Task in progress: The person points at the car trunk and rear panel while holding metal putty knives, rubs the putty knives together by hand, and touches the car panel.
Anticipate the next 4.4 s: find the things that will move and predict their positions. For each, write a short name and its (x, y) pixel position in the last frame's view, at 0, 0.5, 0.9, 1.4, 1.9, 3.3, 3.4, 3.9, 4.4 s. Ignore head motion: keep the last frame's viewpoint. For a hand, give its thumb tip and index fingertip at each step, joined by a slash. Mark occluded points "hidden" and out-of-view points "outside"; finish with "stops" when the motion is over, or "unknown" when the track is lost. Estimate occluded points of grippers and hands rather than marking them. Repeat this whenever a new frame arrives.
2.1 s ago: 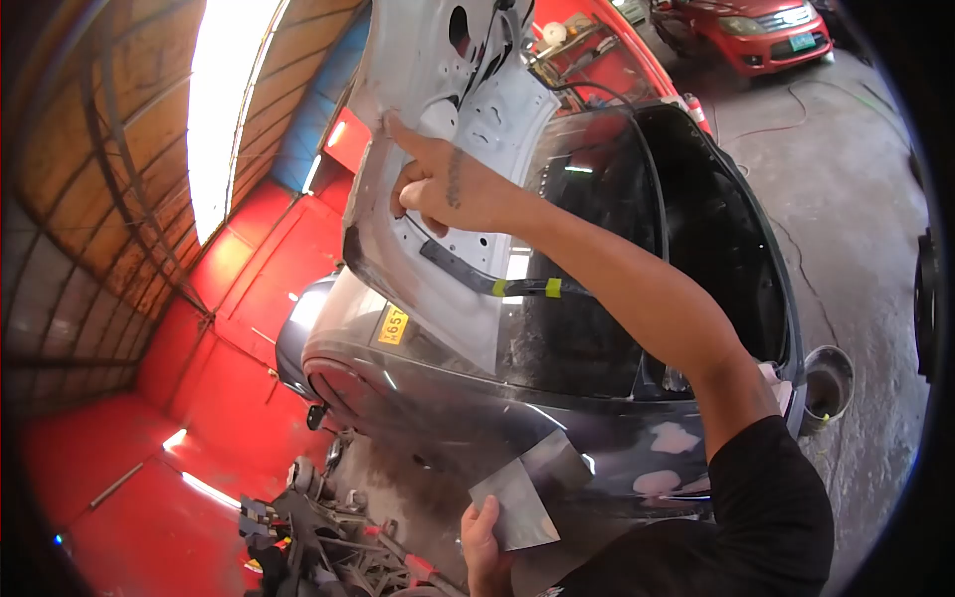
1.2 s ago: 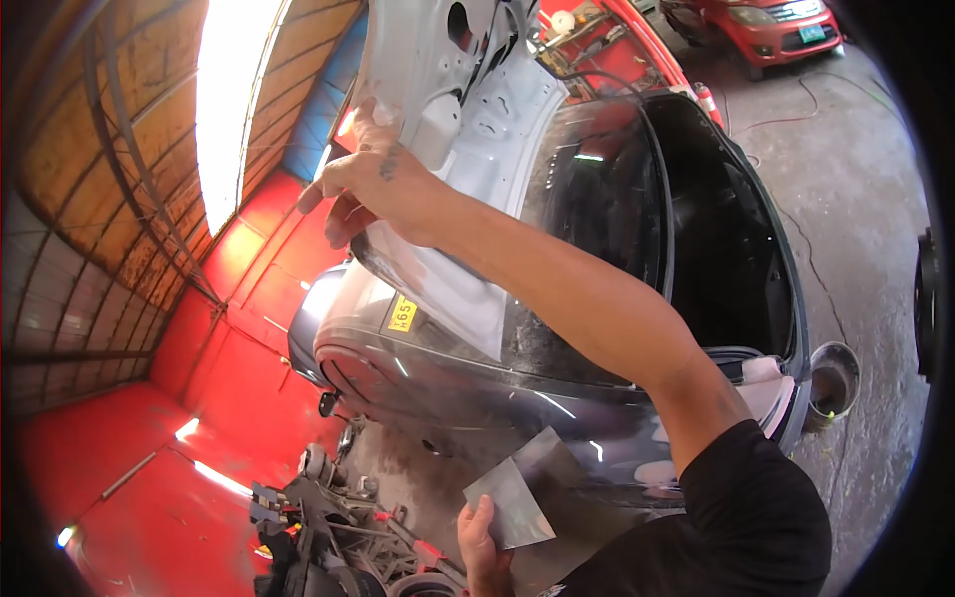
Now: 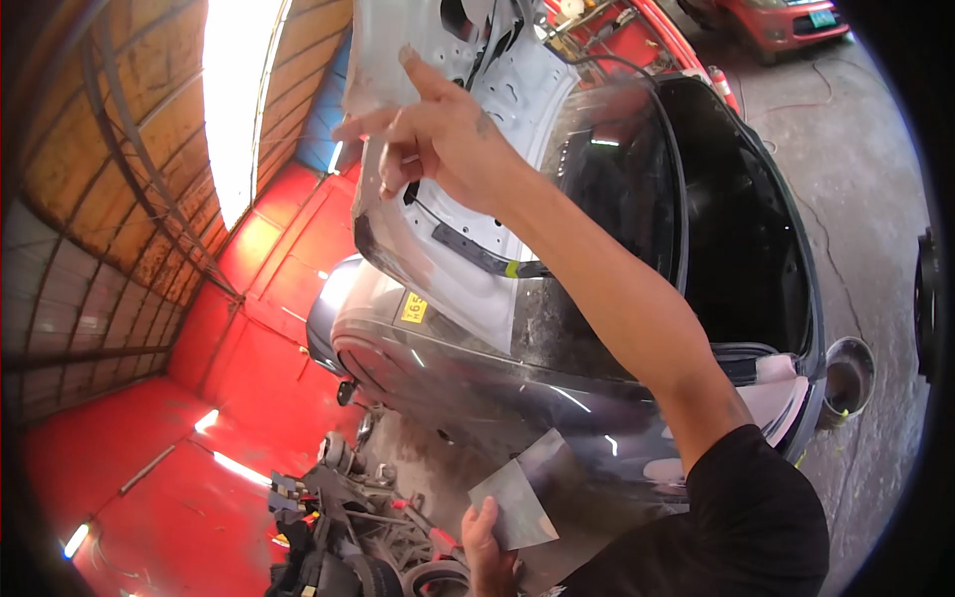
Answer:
right hand: (395, 125)/(400, 65) (399, 182)/(396, 113) (418, 186)/(405, 109) (419, 208)/(401, 125) (376, 202)/(377, 133) (418, 199)/(400, 123) (409, 201)/(399, 125) (398, 216)/(416, 140) (369, 215)/(397, 131)

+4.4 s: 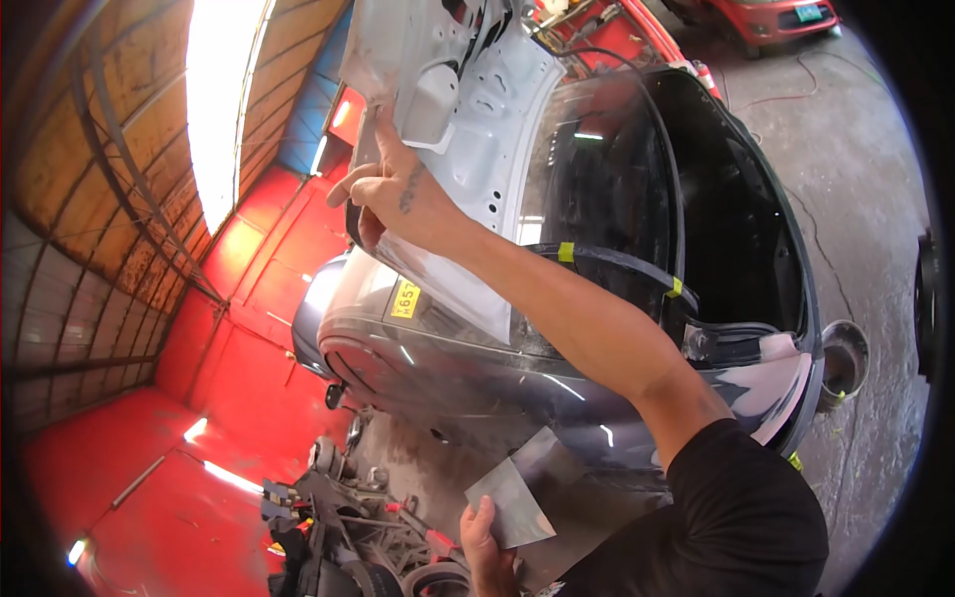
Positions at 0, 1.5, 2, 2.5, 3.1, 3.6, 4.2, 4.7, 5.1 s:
pair of flat metal putty knives: (525, 488) (531, 477) (531, 479) (522, 485) (522, 488) (526, 484) (531, 478) (523, 476) (464, 451)
left hand: (483, 499)/(497, 487) (491, 487)/(505, 474) (491, 488)/(505, 476) (484, 496)/(495, 485) (482, 502)/(494, 490) (485, 496)/(497, 485) (492, 489)/(504, 479) (482, 488)/(493, 476) (425, 478)/(437, 459)
right hand: (366, 190)/(394, 106) (351, 158)/(379, 102) (322, 153)/(378, 92) (298, 140)/(374, 78) (295, 122)/(367, 74) (327, 57)/(355, 26) (386, 133)/(384, 65) (412, 106)/(378, 49) (484, 178)/(429, 153)

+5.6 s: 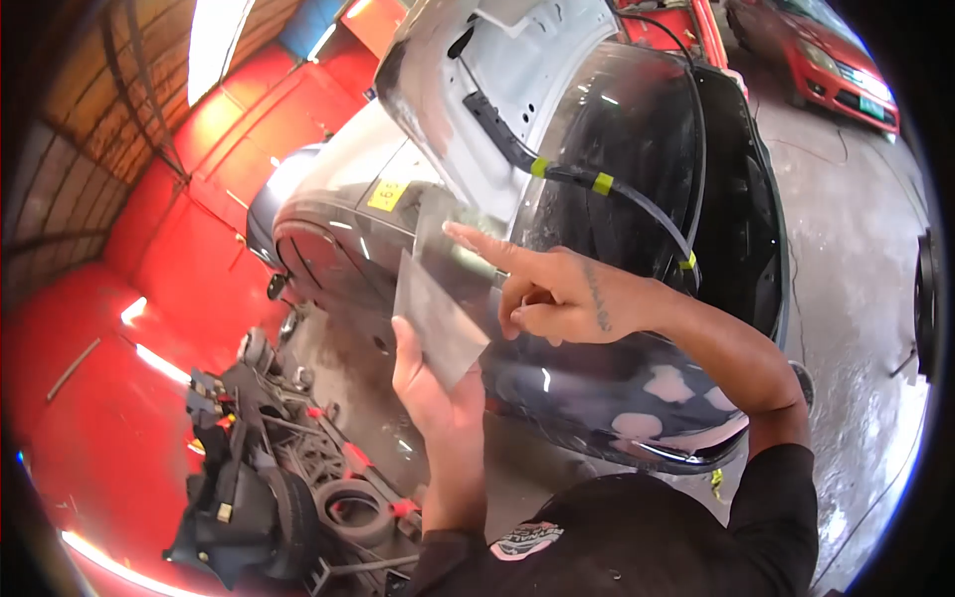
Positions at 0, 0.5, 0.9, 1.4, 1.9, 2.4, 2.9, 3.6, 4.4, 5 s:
pair of flat metal putty knives: (449, 288) (465, 287) (471, 299) (458, 300) (412, 325) (409, 339) (420, 331) (411, 343) stops
left hand: (392, 319)/(418, 292) (417, 311)/(436, 289) (417, 319)/(439, 297) (403, 330)/(431, 307) (376, 357)/(393, 339) (368, 366)/(386, 344) (380, 352)/(394, 336) (369, 368)/(385, 349) stops
right hand: (531, 326)/(455, 234) (546, 336)/(475, 285) (536, 343)/(469, 279) (540, 364)/(468, 290) (512, 159)/(476, 91) (484, 88)/(438, 35) (464, 115)/(411, 73) (454, 107)/(411, 54) (482, 81)/(487, 6) (471, 102)/(458, 30)

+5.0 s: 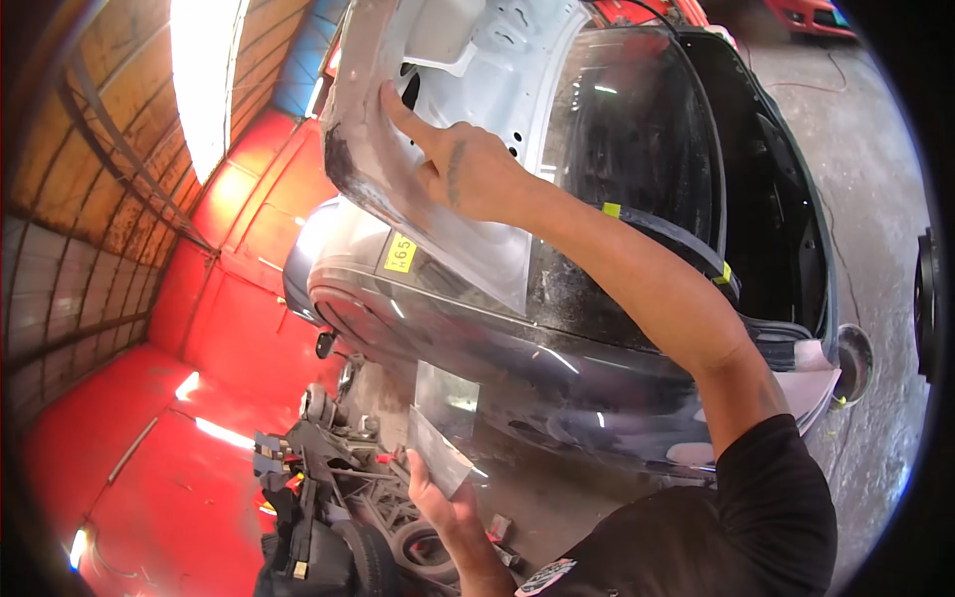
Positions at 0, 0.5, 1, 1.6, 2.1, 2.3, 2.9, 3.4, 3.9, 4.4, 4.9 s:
pair of flat metal putty knives: (443, 427) (444, 427) (435, 442) (434, 445) (437, 441) (438, 446) (435, 466) (427, 471) (422, 470) (428, 465) (418, 442)
left hand: (410, 453)/(421, 432) (408, 455)/(421, 434) (400, 470)/(413, 451) (400, 468)/(413, 451) (406, 466)/(418, 449) (406, 473)/(418, 455) (402, 493)/(413, 471) (395, 495)/(410, 475) (390, 498)/(404, 475) (394, 494)/(412, 469) (386, 477)/(398, 453)
right hand: (437, 166)/(394, 89) (441, 190)/(398, 129) (456, 190)/(410, 128) (420, 176)/(387, 96) (440, 209)/(398, 148) (453, 228)/(411, 168) (482, 194)/(439, 137) (386, 176)/(395, 81) (384, 112)/(361, 67) (411, 178)/(410, 92) (426, 341)/(370, 312)

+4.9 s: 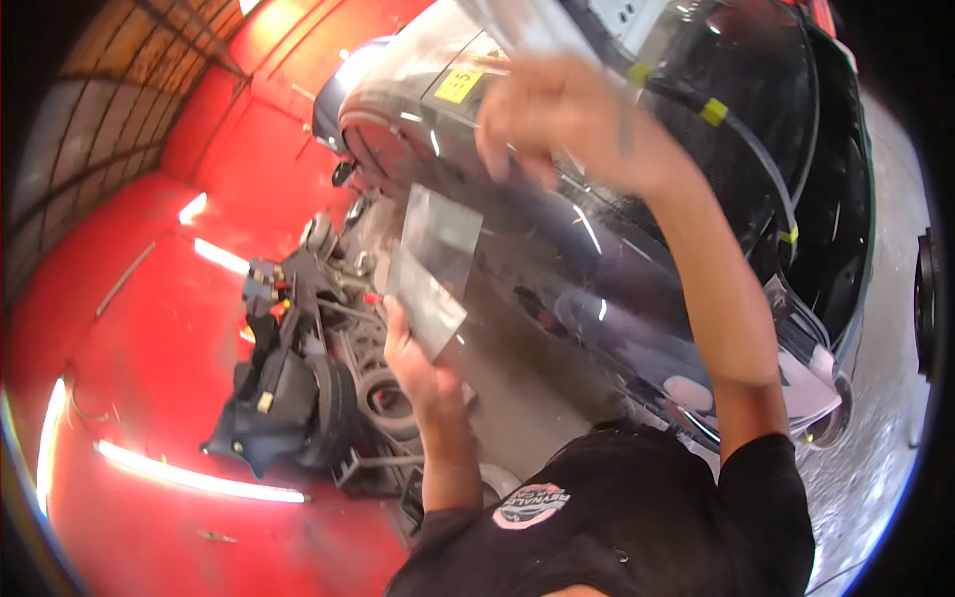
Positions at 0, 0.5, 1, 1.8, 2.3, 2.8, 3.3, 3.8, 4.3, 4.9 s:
pair of flat metal putty knives: (433, 270) (453, 290) (426, 322) (439, 292) (442, 301) (441, 316) (446, 321) (444, 328) (440, 340) (433, 342)
left hand: (385, 303)/(407, 277) (408, 319)/(427, 295) (381, 335)/(402, 319) (399, 305)/(417, 289) (399, 317)/(418, 296) (397, 332)/(418, 311) (404, 335)/(422, 314) (402, 344)/(420, 325) (397, 359)/(417, 337) (390, 364)/(407, 344)
right hand: (509, 128)/(442, 85) (515, 329)/(443, 284) (491, 340)/(425, 333) (565, 153)/(558, 49) outside outside unknown

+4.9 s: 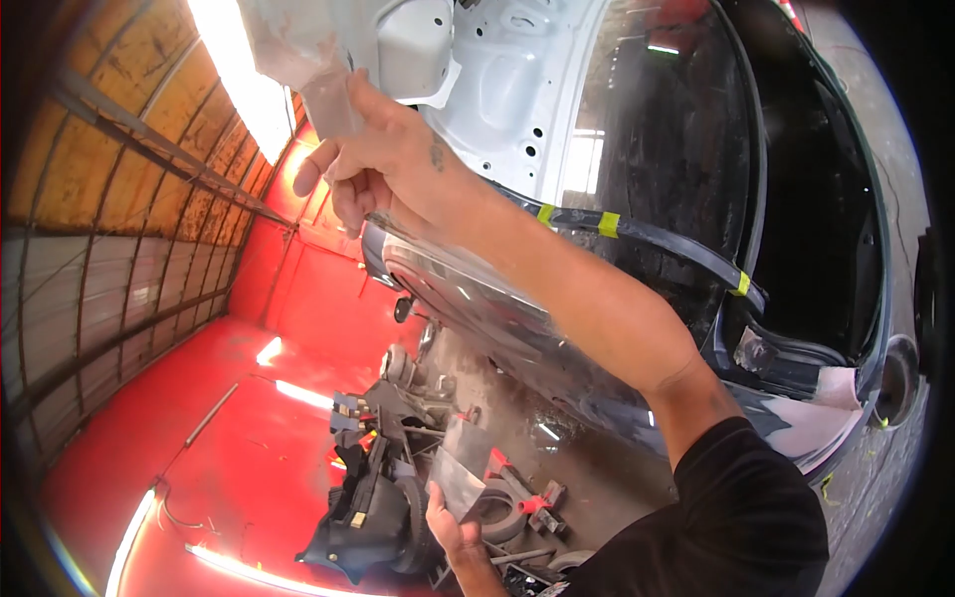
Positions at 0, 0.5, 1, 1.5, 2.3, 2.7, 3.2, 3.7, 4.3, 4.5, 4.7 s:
pair of flat metal putty knives: (463, 464) (462, 460) (467, 453) (470, 447) (467, 434) (499, 444) (532, 458) (568, 489) (695, 526) (700, 537) (700, 540)
left hand: (430, 483)/(444, 467) (431, 476)/(446, 460) (438, 473)/(452, 459) (440, 465)/(454, 450) (448, 454)/(460, 440) (473, 457)/(488, 445) (507, 464)/(522, 458) (530, 487)/(554, 476) (641, 531)/(673, 505) (648, 545)/(679, 519) (647, 548)/(680, 524)
right hand: (339, 158)/(327, 91) (419, 190)/(399, 110) (397, 177)/(375, 93) (416, 208)/(390, 138) (502, 465)/(461, 417) (503, 496)/(476, 451) (527, 519)/(503, 481) (572, 536)/(567, 486) (699, 563)/(708, 538) (717, 577)/(721, 550) (724, 581)/(718, 557)

